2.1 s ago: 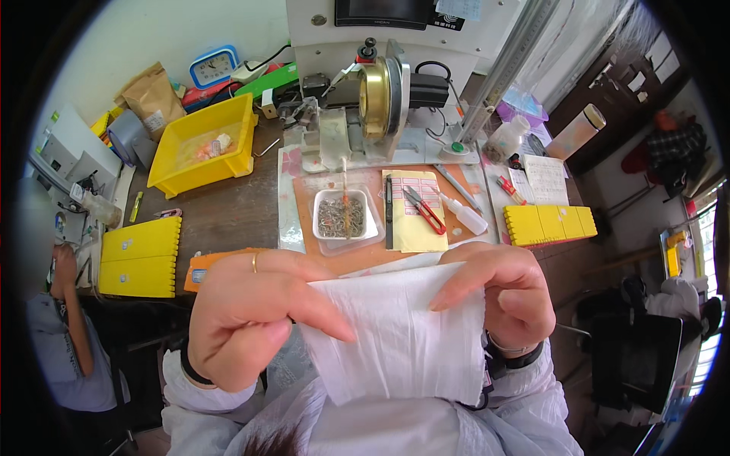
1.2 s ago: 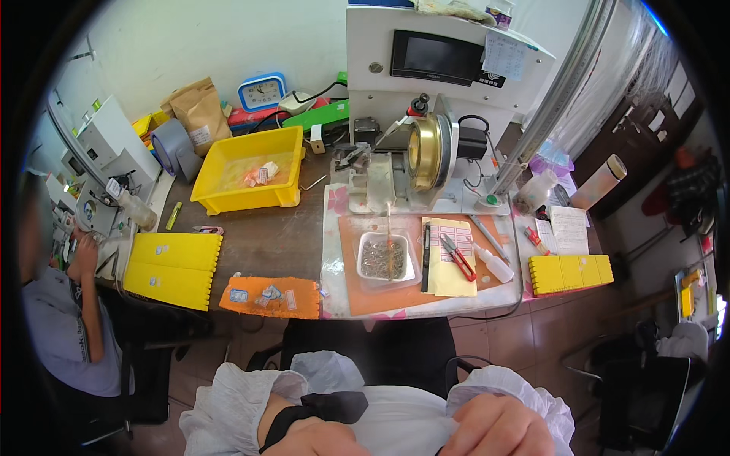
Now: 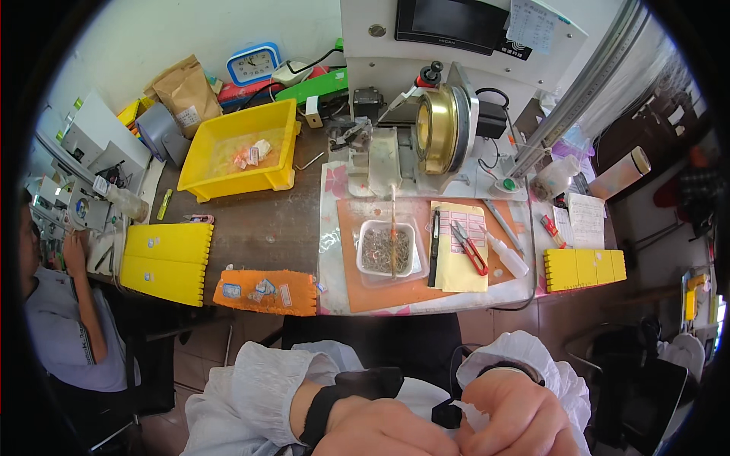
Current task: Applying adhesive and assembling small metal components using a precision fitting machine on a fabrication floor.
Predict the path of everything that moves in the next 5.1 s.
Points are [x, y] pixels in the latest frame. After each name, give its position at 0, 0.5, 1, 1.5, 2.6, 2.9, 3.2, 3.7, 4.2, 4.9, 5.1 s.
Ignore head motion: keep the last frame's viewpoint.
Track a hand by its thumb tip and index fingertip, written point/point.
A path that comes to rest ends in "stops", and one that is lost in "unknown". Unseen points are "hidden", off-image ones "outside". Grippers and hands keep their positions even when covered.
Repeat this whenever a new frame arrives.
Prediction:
white tissue: [471, 415] [463, 393] [457, 385] [443, 364] [440, 357] [443, 359] [448, 364] [438, 368] [441, 363] [442, 364] [431, 368]
left hand: outside outside outside outside outside outside outside outside outside outside [481, 455]/outside
right hand: outside [444, 453]/[479, 455] [454, 441]/[508, 441] [420, 451]/[467, 439] [420, 411]/[476, 420] [440, 448]/[470, 455] outside [430, 446]/[470, 440] [517, 422]/[507, 432] outside outside/[460, 447]

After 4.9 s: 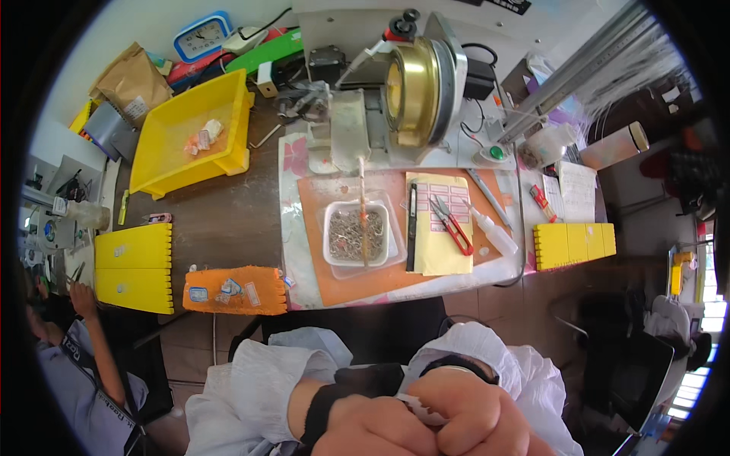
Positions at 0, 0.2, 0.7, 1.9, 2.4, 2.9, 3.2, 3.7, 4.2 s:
white tissue: [421, 410] [409, 405] [398, 401] [361, 276] [366, 261] [384, 310] [420, 365] hidden hidden
left hand: outside outside outside [288, 319]/[295, 259] [358, 377]/[322, 245] [354, 321]/[344, 306] [330, 393]/[317, 373] outside outside
right hand: outside outside outside [427, 283]/[418, 244] [403, 287]/[397, 250] [400, 333]/[410, 259] [472, 352]/[478, 324] outside outside

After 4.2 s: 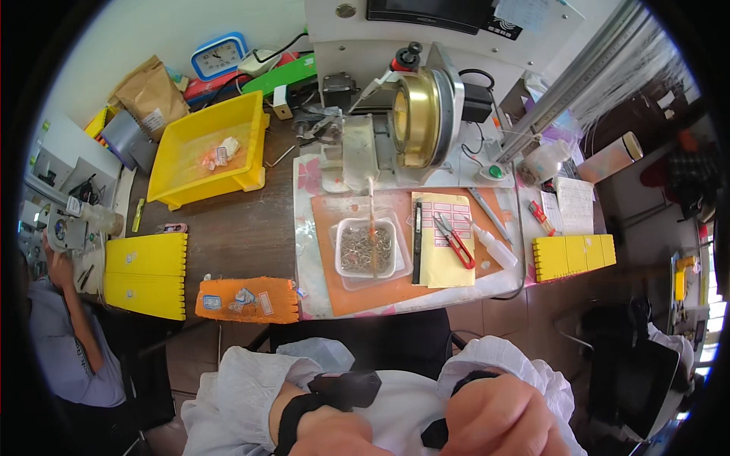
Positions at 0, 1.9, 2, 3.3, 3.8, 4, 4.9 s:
white tissue: hidden [399, 309] [408, 325] [197, 150] stops
left hand: outside [372, 332]/[387, 308] [376, 339]/[390, 316] [161, 156]/[158, 137] [276, 153]/[276, 148] [315, 159]/[310, 149] [335, 161]/[313, 176]
right hand: outside [412, 342]/[422, 313] [417, 348]/[433, 321] [493, 275]/[498, 252] [467, 254]/[469, 242] [472, 260]/[474, 250] [384, 226]/[391, 174]

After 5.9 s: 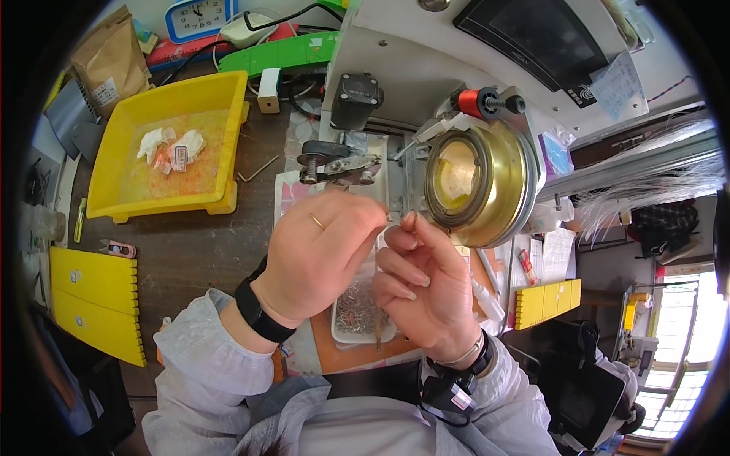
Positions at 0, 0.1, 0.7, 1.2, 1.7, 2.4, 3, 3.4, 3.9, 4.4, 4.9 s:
flat black blade tool: [414, 294] [414, 294] [414, 294] [414, 294] [456, 323] [462, 307] [442, 300] [447, 313] [442, 305] [492, 326] [492, 326]
metal hook with red wrap and line: [394, 222] [393, 220] [391, 238] [372, 224] [375, 242] [392, 243] [389, 245] hidden hidden hidden hidden
left hand: [368, 226]/[378, 218] [369, 231]/[377, 221] [377, 253]/[382, 250] [351, 236]/[364, 232] [347, 239]/[356, 237] [352, 247]/[377, 250] [357, 249]/[375, 252] [371, 268]/[388, 266] [358, 241]/[371, 239] [388, 201]/[395, 197] [397, 107]/[388, 97]
right hand: [425, 219]/[405, 219] [426, 220]/[407, 220] [428, 235]/[408, 232] [425, 314]/[434, 294] [456, 310]/[445, 293] [466, 360]/[445, 328] [431, 345]/[430, 313] [442, 341]/[438, 326] [448, 316]/[445, 293] [507, 288]/[523, 261] [488, 185]/[487, 173]

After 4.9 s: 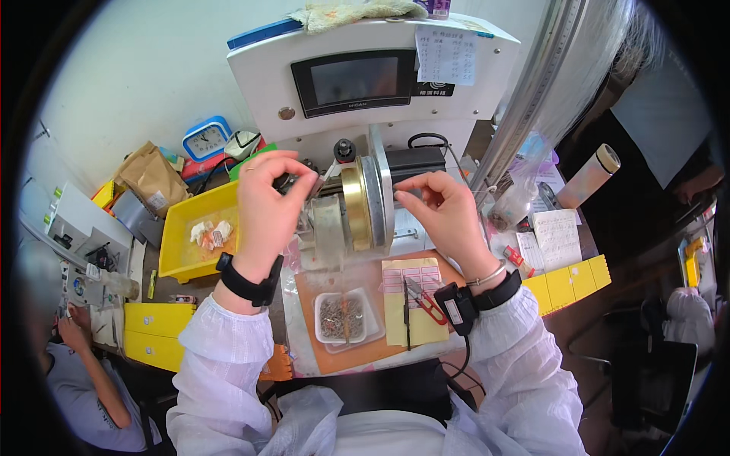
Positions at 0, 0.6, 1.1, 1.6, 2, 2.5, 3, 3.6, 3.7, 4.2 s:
metal hook with red wrap and line: hidden hidden hidden [423, 333] [430, 340] [422, 338] [416, 338] [412, 344] [410, 346] [355, 315]
left hand: [306, 177]/[300, 174] [340, 201]/[338, 192] [317, 215]/[315, 196] [399, 332]/[398, 311] [403, 331]/[398, 326] [401, 328]/[392, 323] [377, 333]/[385, 328] [383, 336]/[380, 330] [380, 338]/[377, 333] [335, 315]/[342, 315]
right hand: [404, 200]/[405, 191] [403, 207]/[403, 194] [418, 235]/[420, 231] [429, 344]/[431, 329] [431, 365]/[431, 337] [431, 362]/[424, 336] [420, 355]/[417, 338] [410, 365]/[413, 343] [409, 361]/[415, 343] [483, 240]/[480, 223]

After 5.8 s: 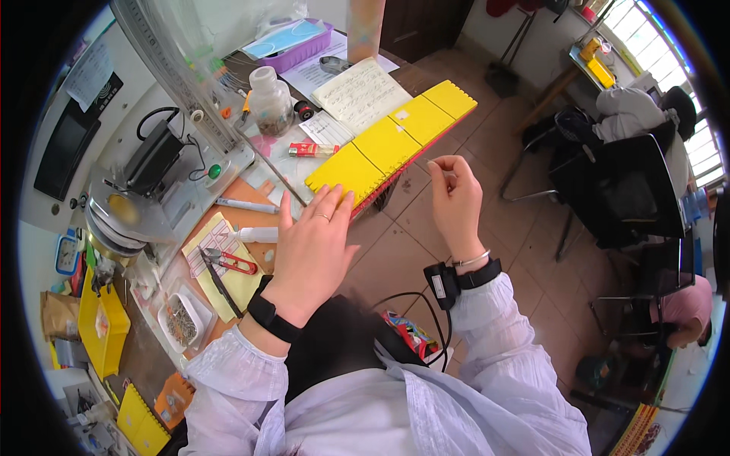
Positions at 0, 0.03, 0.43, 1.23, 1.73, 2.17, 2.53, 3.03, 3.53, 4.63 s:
left hand: [351, 238]/[350, 189] [351, 239]/[350, 191] [353, 238]/[352, 196] [238, 350]/[232, 330] [182, 328]/[176, 323] [163, 324]/[162, 320] [161, 326]/[161, 323] [172, 338]/[162, 323] [166, 335]/[156, 328] [79, 284]/[74, 276]
right hand: [430, 172]/[433, 169] [429, 168]/[433, 167] [417, 159]/[423, 157] [295, 246]/[283, 216] [217, 301]/[197, 289] [191, 315]/[178, 303] [177, 326]/[171, 316] [178, 318]/[172, 312] [183, 324]/[174, 315] [118, 289]/[126, 277]

